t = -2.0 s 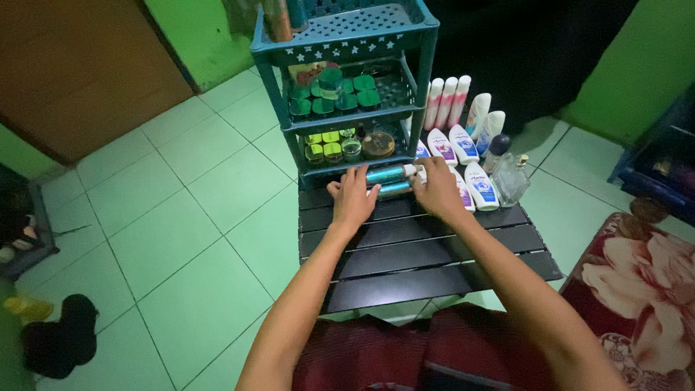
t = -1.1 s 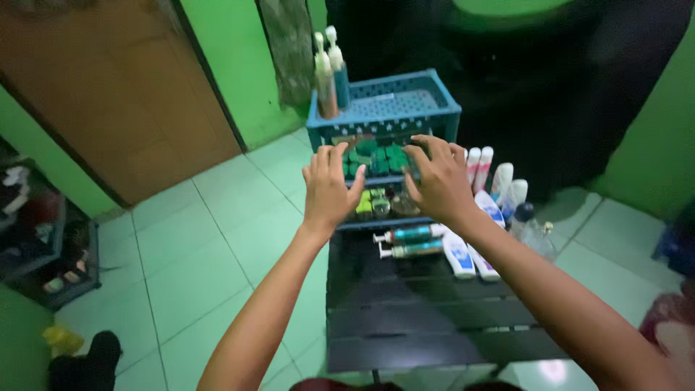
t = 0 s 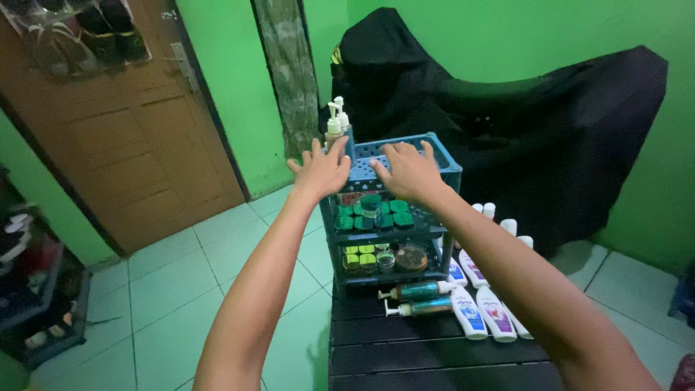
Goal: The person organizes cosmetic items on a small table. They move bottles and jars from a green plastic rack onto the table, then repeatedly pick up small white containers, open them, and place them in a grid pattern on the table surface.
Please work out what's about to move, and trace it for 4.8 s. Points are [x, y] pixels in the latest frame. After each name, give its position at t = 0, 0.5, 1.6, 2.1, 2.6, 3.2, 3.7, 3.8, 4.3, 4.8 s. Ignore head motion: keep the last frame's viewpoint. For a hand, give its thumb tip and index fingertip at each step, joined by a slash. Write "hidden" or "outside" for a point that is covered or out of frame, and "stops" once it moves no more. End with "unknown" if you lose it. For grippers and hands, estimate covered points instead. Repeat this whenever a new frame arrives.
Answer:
brown pump bottle: [335, 138] [331, 139] [349, 332] [354, 331] [365, 319] [365, 317] [374, 316] stops
left hand: [346, 159]/[343, 137] [343, 149]/[341, 133] [351, 340]/[352, 322] [367, 344]/[358, 317] [385, 328]/[363, 303] [389, 331]/[358, 299] [383, 288]/[362, 264] [384, 267]/[362, 244] [346, 170]/[324, 146] [360, 152]/[347, 119]
right hand: [374, 163]/[383, 153] [375, 163]/[384, 152] [382, 257]/[383, 249] [385, 273]/[385, 265] [387, 282]/[387, 274] [388, 290]/[389, 281] [385, 278]/[388, 266] [389, 262]/[390, 249] [389, 184]/[392, 171] [384, 172]/[388, 160]

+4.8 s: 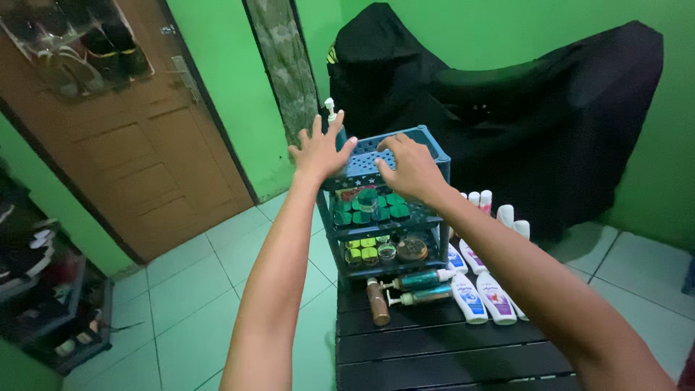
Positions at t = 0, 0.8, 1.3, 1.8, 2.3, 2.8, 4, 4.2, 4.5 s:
teal pump bottle: [338, 133] [339, 127] [349, 113] [371, 203] [357, 294] [349, 324] [359, 310] stops
left hand: [354, 145]/[341, 113] [354, 137]/[347, 113] [353, 110]/[349, 82] [367, 184]/[369, 174] [363, 295]/[349, 270] [356, 323]/[341, 311] [356, 336]/[343, 316] [363, 339]/[348, 318] [364, 339]/[350, 316]
right hand: [377, 163]/[381, 150] [376, 165]/[380, 157] [376, 162]/[385, 140] [366, 227]/[378, 206] [367, 314]/[368, 312] [356, 342]/[365, 350] [381, 339]/[390, 324] stops

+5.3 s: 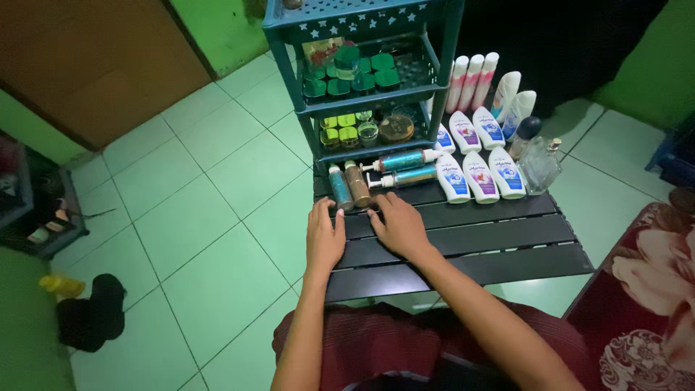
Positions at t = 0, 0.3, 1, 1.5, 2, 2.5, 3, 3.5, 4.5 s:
small dropper bottle with white cap: [292, 3] [292, 3] [292, 3] [292, 3] outside outside [325, 14] [333, 186] [319, 177]
left hand: [341, 212]/[333, 203] [343, 213]/[332, 201] [321, 192]/[305, 181] outside outside outside [337, 18]/outside [336, 190]/[328, 175] [322, 180]/[307, 169]
right hand: [370, 213]/[375, 202] [369, 214]/[375, 205] [376, 197]/[378, 191] [343, 39]/[348, 23] outside outside [339, 61]/[341, 30] [341, 202]/[342, 187] [377, 201]/[381, 196]

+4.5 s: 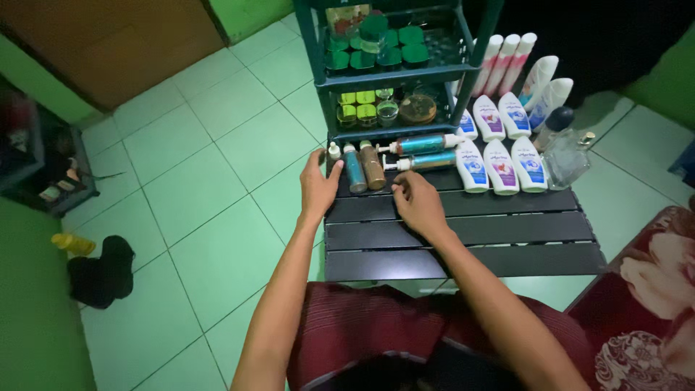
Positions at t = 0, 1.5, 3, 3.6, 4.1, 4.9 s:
small clear jar with green lid: [372, 34] [372, 34] [372, 34] [364, 31] [418, 187] [430, 214]
left hand: [338, 161]/[323, 149] [427, 207]/[421, 193] [417, 209]/[410, 191] [415, 203]/[407, 189] [423, 208]/[400, 174] [425, 214]/[412, 192]
right hand: [394, 187]/[398, 182] [433, 203]/[435, 201] [422, 170]/[426, 161] [356, 46]/[375, 27] [431, 174]/[426, 178] [435, 204]/[436, 198]

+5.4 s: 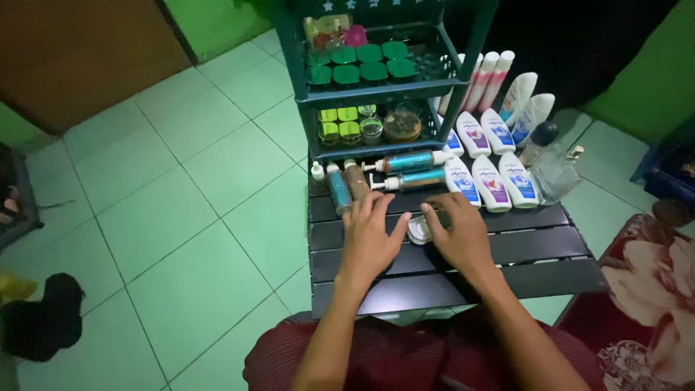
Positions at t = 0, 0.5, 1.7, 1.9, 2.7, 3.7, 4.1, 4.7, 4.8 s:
round gold jar: [402, 126] [402, 126] [402, 126] [402, 126] [397, 122] [401, 121] [451, 172] [504, 209] [519, 213]
left hand: [407, 218]/[392, 196] [387, 223]/[376, 204] [396, 227]/[382, 201] [383, 216]/[368, 190] [355, 200]/[338, 175] [377, 206]/[361, 181] [391, 208]/[378, 189] [482, 234]/[475, 214] [487, 238]/[481, 217]
right hand: [425, 210]/[429, 203] [402, 216]/[412, 198] [405, 217]/[411, 203] [403, 211]/[410, 194] [380, 143]/[397, 142] [388, 143]/[405, 129] [465, 167]/[446, 156] [495, 221]/[505, 184] [503, 238]/[527, 188]

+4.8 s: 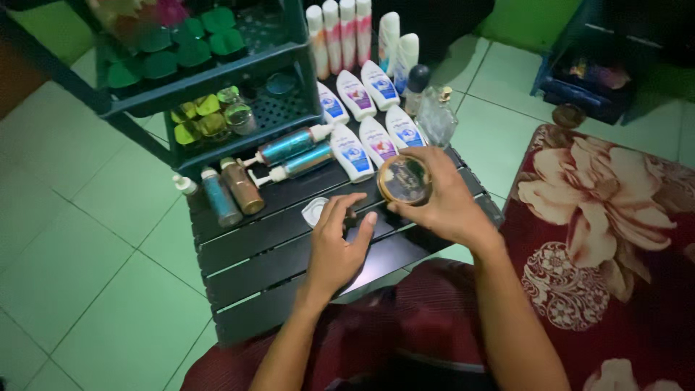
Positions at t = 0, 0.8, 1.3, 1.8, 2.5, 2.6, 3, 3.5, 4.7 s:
round gold jar: [404, 180] [437, 196] [428, 196] stops
small dark bottle with black cap: hidden hidden hidden hidden hidden hidden hidden [311, 171] [424, 162]
left hand: [372, 217]/[363, 195] [419, 211]/[412, 190] [319, 201]/[306, 178] [271, 195]/[242, 164] [269, 187]/[240, 157] [269, 187]/[241, 157] [270, 186]/[241, 155] [305, 198]/[291, 166] [408, 214]/[402, 174]
right hand: [392, 210]/[404, 154] [424, 224]/[440, 163] [343, 203]/[345, 180] [289, 127]/[286, 115] [273, 103]/[278, 94] [273, 98]/[276, 92] [274, 108]/[279, 100] [322, 167]/[326, 152] [410, 175]/[426, 160]

